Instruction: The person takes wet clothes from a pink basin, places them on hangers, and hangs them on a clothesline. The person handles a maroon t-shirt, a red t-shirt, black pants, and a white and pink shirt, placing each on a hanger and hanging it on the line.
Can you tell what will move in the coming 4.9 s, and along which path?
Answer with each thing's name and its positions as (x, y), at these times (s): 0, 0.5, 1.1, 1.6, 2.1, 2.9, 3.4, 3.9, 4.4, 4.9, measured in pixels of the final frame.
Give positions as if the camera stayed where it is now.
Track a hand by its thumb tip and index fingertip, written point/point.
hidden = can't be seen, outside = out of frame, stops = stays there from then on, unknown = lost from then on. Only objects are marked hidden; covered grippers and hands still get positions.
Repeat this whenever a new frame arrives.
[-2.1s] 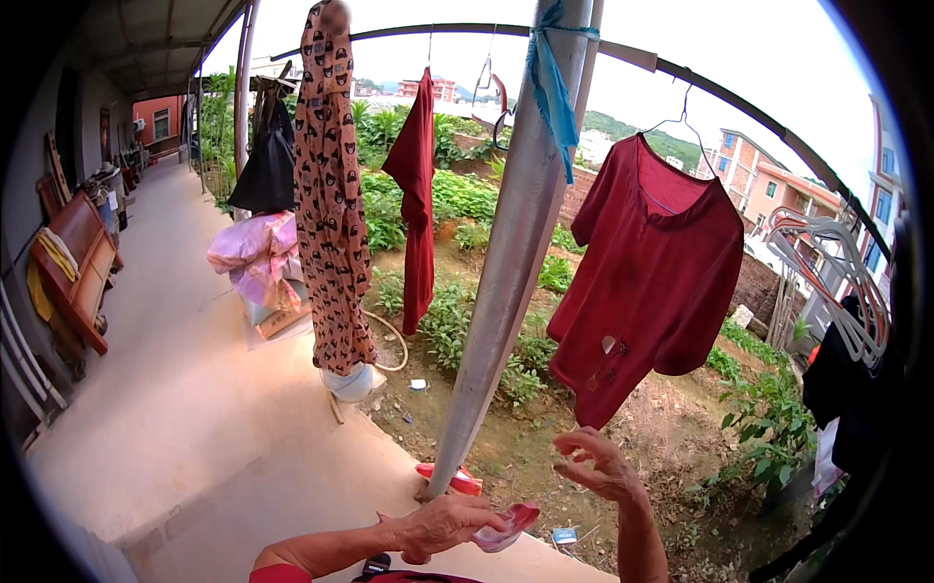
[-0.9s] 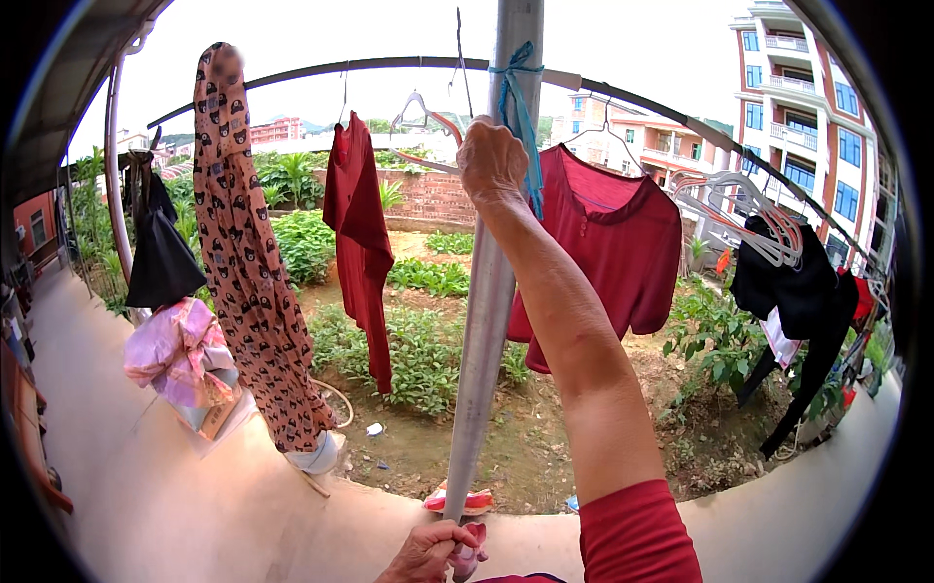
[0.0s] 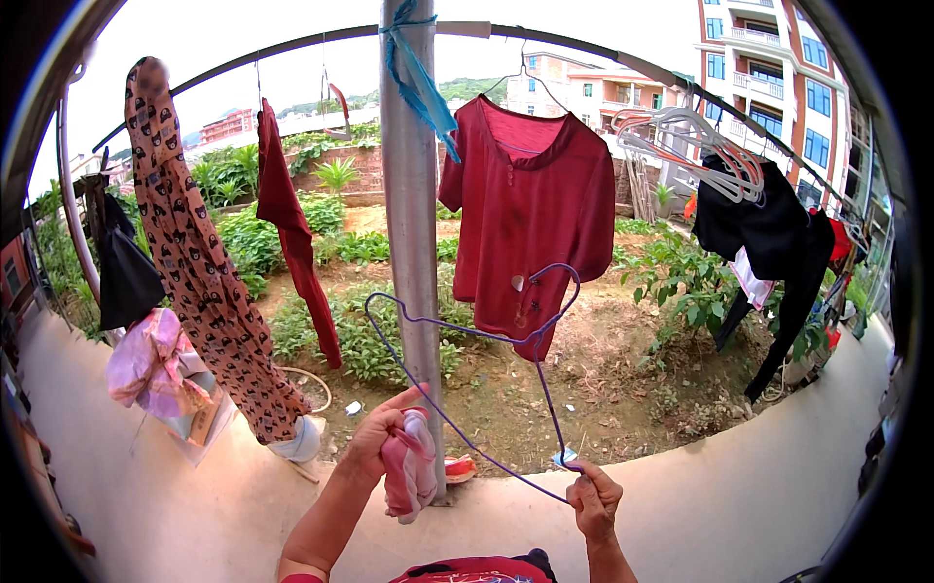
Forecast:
white and pink long-sleeve shirt: (409, 466) (498, 494) (566, 481) (592, 438) (633, 448) (656, 437) (653, 475) (626, 471) (630, 458) (619, 461)
purple wire hanger: (489, 379) (495, 498) (595, 452) (681, 347) (643, 378) (658, 421) (642, 450) (607, 475) (621, 455) (623, 440)
left hand: (405, 427)/(421, 390) (498, 454)/(504, 453) (560, 448)/(564, 435) (578, 418)/(589, 409) (614, 405)/(621, 396) (630, 410)/(634, 413) (650, 460)/(640, 470) (611, 495)/(610, 501) (597, 476)/(598, 488) (567, 435)/(559, 418)
right hand: (580, 479)/(571, 465) (563, 524)/(559, 484) (634, 470)/(632, 452) (715, 382)/(706, 372) (678, 387)/(669, 386) (680, 411)/(667, 414) (661, 426)/(657, 412) (634, 440)/(631, 445) (653, 428)/(653, 419) (668, 434)/(664, 434)

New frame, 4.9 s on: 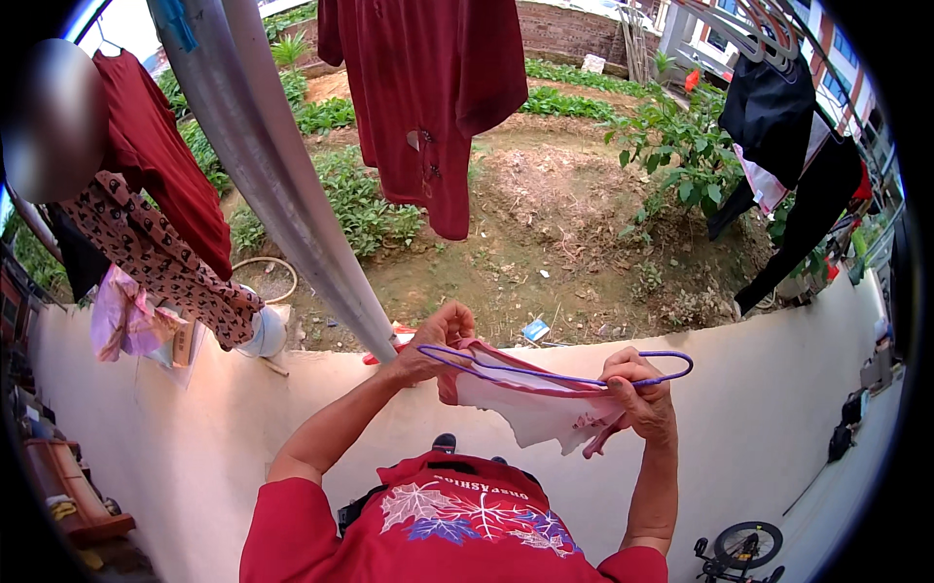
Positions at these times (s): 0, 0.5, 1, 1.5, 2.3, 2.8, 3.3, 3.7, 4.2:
white and pink long-sleeve shirt: (537, 405) (527, 381) (505, 403) (506, 382) (538, 341) (599, 304) (677, 366) (715, 420) (673, 421)
purple wire hanger: (547, 375) (552, 354) (547, 364) (576, 336) (570, 242) (721, 232) (819, 304) (872, 364) (823, 369)
left hand: (476, 353)/(468, 327) (459, 297)/(461, 297) (519, 329)/(503, 326) (520, 327)/(532, 311) (487, 233)/(492, 220) (482, 240)/(497, 233) (500, 314)/(501, 306) (472, 301)/(473, 306) (456, 244)/(451, 242)
right hand: (609, 383)/(605, 381) (608, 384)/(606, 384) (559, 362)/(561, 362) (588, 345)/(588, 334) (684, 378)/(717, 340) (764, 283)/(768, 272) (839, 362)/(839, 355) unknown

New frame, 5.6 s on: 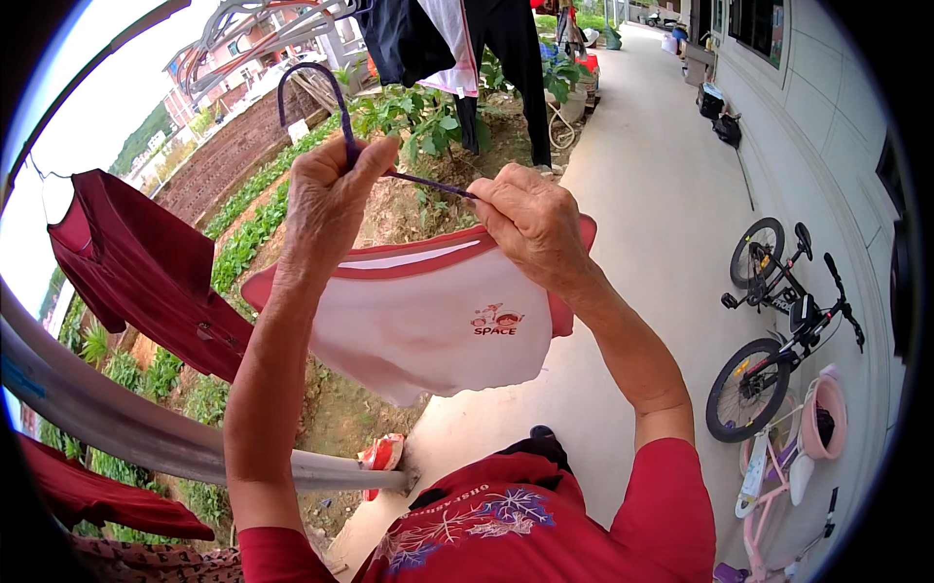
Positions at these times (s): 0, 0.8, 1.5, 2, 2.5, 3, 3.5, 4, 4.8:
white and pink long-sleeve shirt: (430, 318) (403, 236) (372, 268) (390, 309) (395, 347) (440, 312) (447, 289) (501, 238) (456, 149)
purple wire hanger: (372, 175) (283, 132) (272, 145) (284, 243) (270, 284) (391, 232) (404, 180) (462, 132) (416, 52)
left hand: (397, 151)/(383, 172) (312, 76)/(311, 97) (292, 95)/(290, 120) (270, 193)/(279, 221) (249, 239)/(258, 263) (369, 195)/(372, 221) (394, 135)/(393, 160) (290, 81)/(320, 94) (258, 50)/(266, 47)
right hand: (479, 209)/(470, 187) (560, 308)/(552, 275) (527, 289)/(537, 273) (654, 251)/(648, 259) (653, 263)/(648, 268) (628, 217)/(630, 198) (494, 179)/(482, 159) (556, 134)/(538, 113) (481, 50)/(469, 36)

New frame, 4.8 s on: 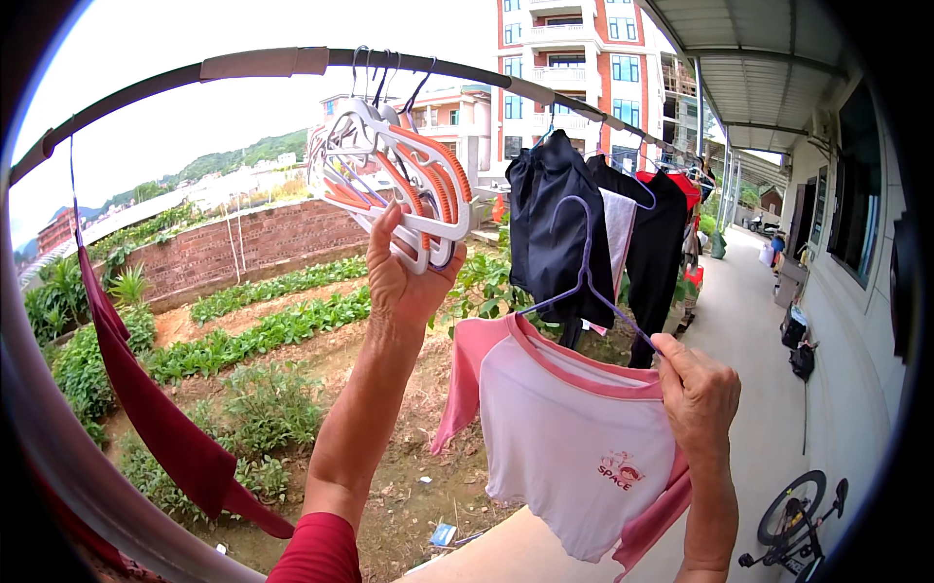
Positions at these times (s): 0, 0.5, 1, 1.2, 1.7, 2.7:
white and pink long-sleeve shirt: (569, 437) (482, 265) (478, 285) (482, 285) (482, 285) hidden
purple wire hanger: (581, 303) (492, 97) (464, 130) (449, 132) (449, 132) hidden
bunch of white and orange hangers: (391, 178) (344, 190) (336, 207) (326, 203) hidden hidden
left hand: (389, 207)/(401, 205) (328, 225)/(348, 218) (312, 242)/(351, 211) (308, 242)/(360, 209) (380, 293)/(436, 265) unknown
right hand: (666, 358)/(663, 335) (547, 128)/(546, 113) (518, 160)/(517, 149) (515, 175)/(520, 147) (758, 467)/(766, 461) unknown

